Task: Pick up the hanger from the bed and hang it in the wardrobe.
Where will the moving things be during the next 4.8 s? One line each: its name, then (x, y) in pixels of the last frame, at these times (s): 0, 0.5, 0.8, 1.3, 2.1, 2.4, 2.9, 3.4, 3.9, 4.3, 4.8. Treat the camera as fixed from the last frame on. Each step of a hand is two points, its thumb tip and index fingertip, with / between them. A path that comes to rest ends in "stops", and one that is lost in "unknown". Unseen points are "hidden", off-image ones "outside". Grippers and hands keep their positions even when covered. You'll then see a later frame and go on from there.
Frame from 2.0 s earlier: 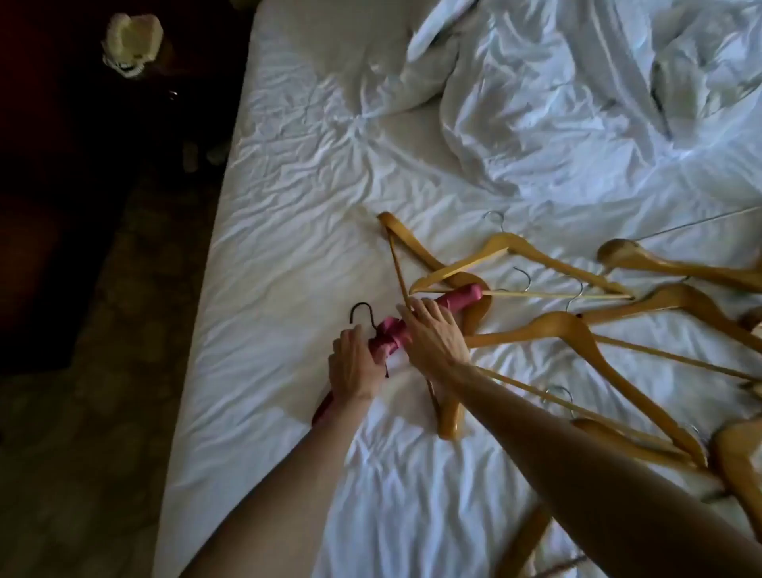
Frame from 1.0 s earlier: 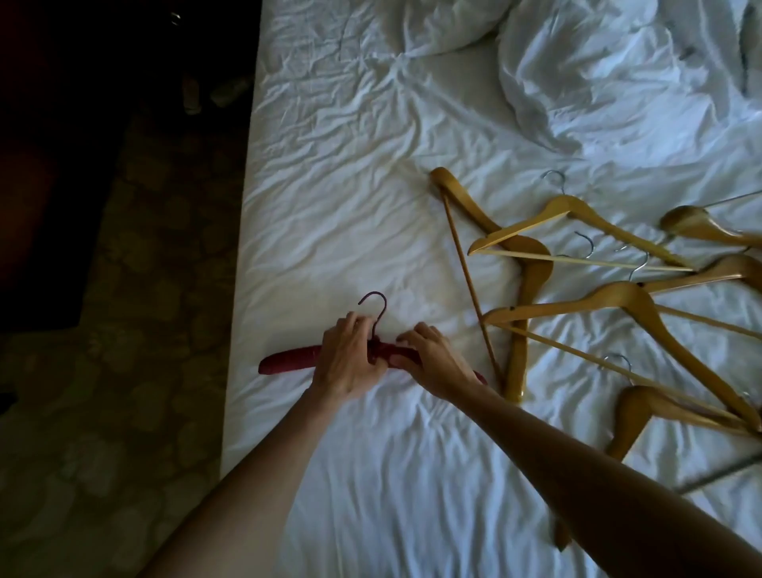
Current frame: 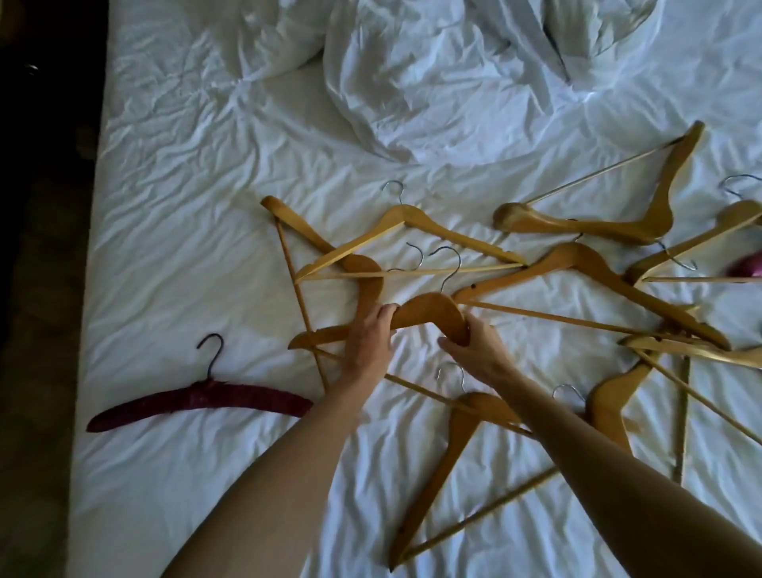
maroon padded hanger: (207, 394) (206, 393) (211, 387) (139, 390) hidden hidden hidden hidden hidden hidden hidden
wooden hanger with bar: (431, 309) (279, 312) (243, 324) (158, 356) hidden hidden hidden hidden hidden hidden hidden
left hand: (390, 331)/(396, 305) (227, 382)/(174, 401) (237, 378)/(203, 406) (142, 398)/(137, 398) unknown
right hand: (443, 340)/(451, 335) (305, 349)/(303, 348) (264, 357)/(265, 360) (166, 399)/(177, 376) unknown

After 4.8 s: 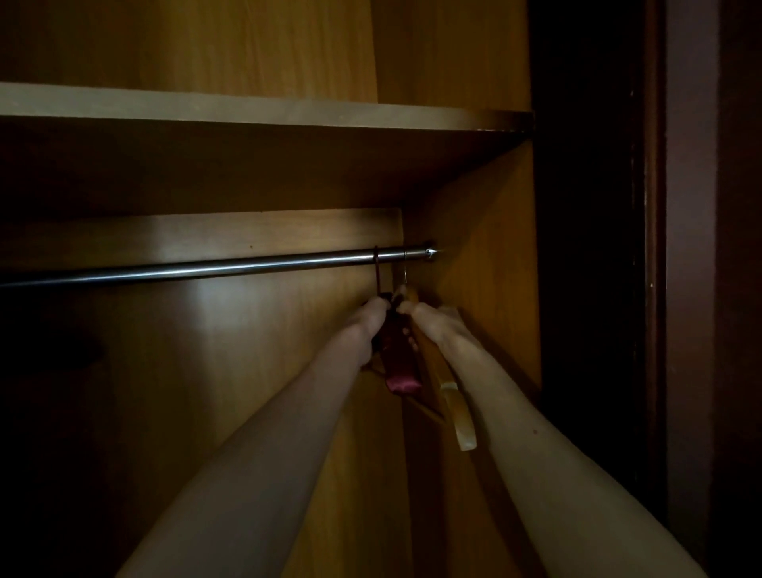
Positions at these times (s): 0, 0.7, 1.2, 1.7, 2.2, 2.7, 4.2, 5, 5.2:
maroon padded hanger: (398, 346) (389, 359) stops
wooden hanger with bar: (410, 303) (417, 344) stops
left hand: (393, 305)/(402, 321) (365, 403)/(374, 427) outside unknown
right hand: (395, 310)/(401, 325) (443, 408)/(422, 415) outside unknown

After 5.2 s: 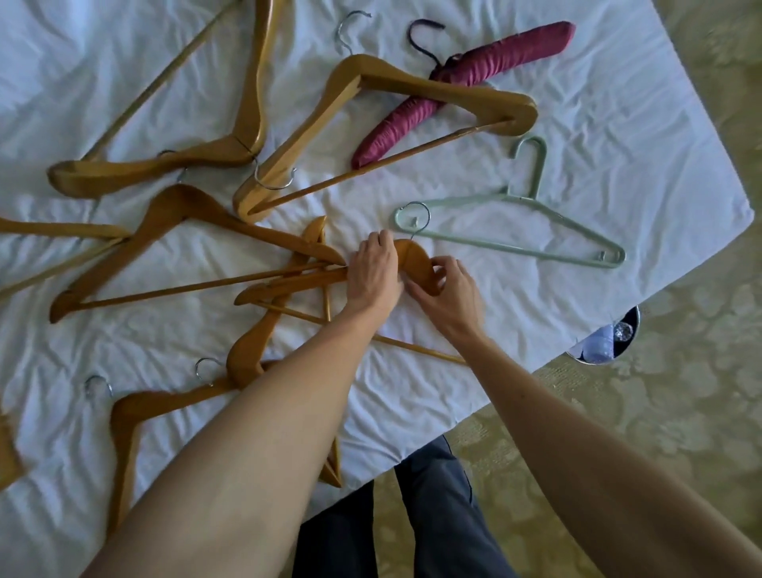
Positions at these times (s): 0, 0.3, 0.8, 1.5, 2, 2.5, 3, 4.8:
wooden hanger with bar: (410, 256) (421, 246) (474, 197) (495, 182) hidden hidden hidden hidden
pale green plastic hanger: (512, 214) (512, 214) (521, 208) (512, 247) (288, 255) hidden hidden hidden
left hand: (391, 270)/(389, 240) (415, 268)/(379, 257) (494, 211)/(492, 231) (519, 229)/(495, 241) unknown
right hand: (408, 281)/(431, 263) (429, 284)/(432, 264) (548, 216)/(541, 201) (536, 238)/(535, 251) unknown

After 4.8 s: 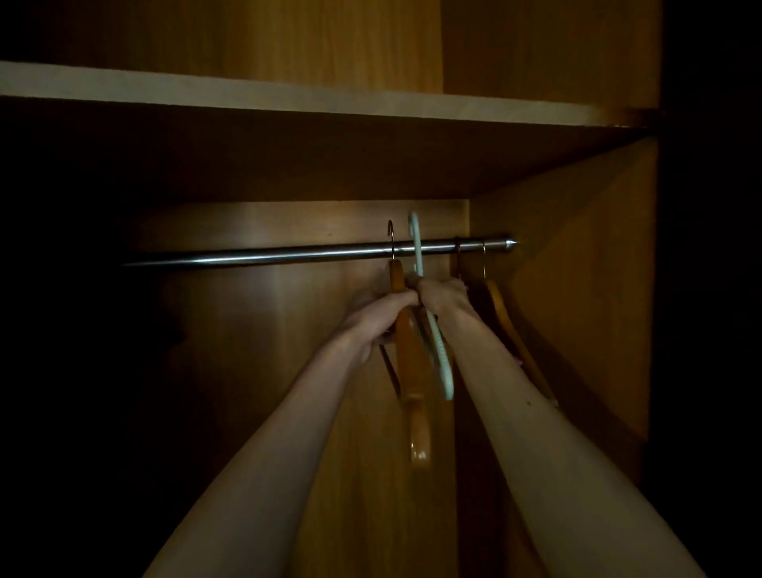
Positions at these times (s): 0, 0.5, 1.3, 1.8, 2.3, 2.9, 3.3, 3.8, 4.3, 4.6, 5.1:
wooden hanger with bar: (400, 292) (417, 300) (439, 419) hidden hidden hidden hidden hidden hidden hidden hidden
left hand: (420, 295)/(421, 306) (436, 311)/(439, 318) (469, 537)/(476, 551) outside unknown

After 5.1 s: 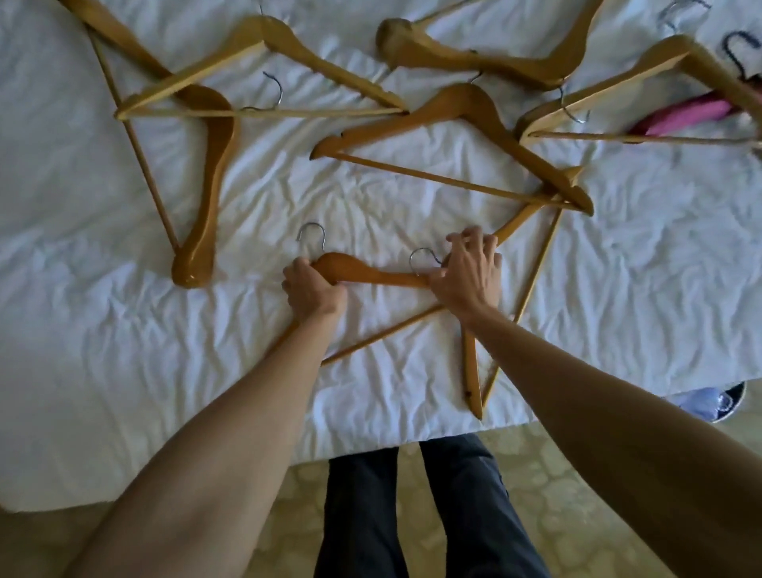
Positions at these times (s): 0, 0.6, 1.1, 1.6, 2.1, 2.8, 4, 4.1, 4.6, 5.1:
wooden hanger with bar: (335, 267) (334, 267) (307, 225) (216, 214) (106, 34) (185, 23) hidden hidden hidden hidden
wooden hanger with bar: (460, 269) (456, 267) (461, 272) (715, 188) outside outside hidden hidden hidden hidden
left hand: (335, 283)/(309, 267) (381, 252)/(373, 281) (366, 239)/(353, 255) (289, 225)/(262, 228) (204, 91)/(185, 115) (283, 105)/(257, 126) unknown
right hand: (437, 269)/(450, 242) (479, 262)/(472, 232) (504, 279)/(497, 267) (719, 274)/(736, 271) outside (514, 68)/(513, 89) unknown

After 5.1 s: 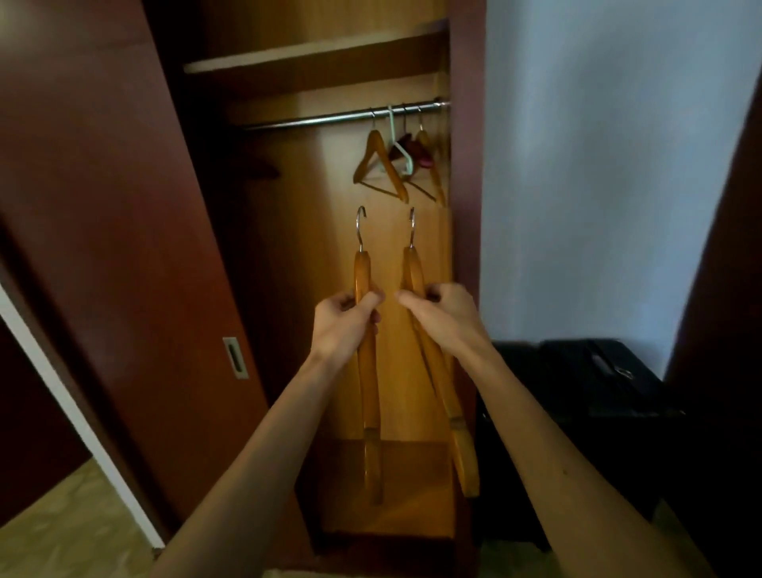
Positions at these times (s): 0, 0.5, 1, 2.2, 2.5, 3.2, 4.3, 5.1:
wooden hanger with bar: (363, 274) (313, 187) (321, 145) (357, 143) (359, 144) (392, 209) hidden hidden
wooden hanger with bar: (413, 272) (342, 188) (345, 139) (378, 141) (376, 140) (412, 212) hidden hidden
left hand: (379, 292)/(381, 308) (325, 196)/(328, 210) (327, 147)/(332, 157) (360, 141)/(367, 154) (361, 140)/(368, 154) (382, 283)/(388, 287) outside unknown
right hand: (395, 289)/(402, 299) (332, 199)/(336, 214) (329, 143)/(336, 152) (364, 142)/(368, 151) (363, 136)/(369, 149) (387, 261)/(385, 270) outside unknown

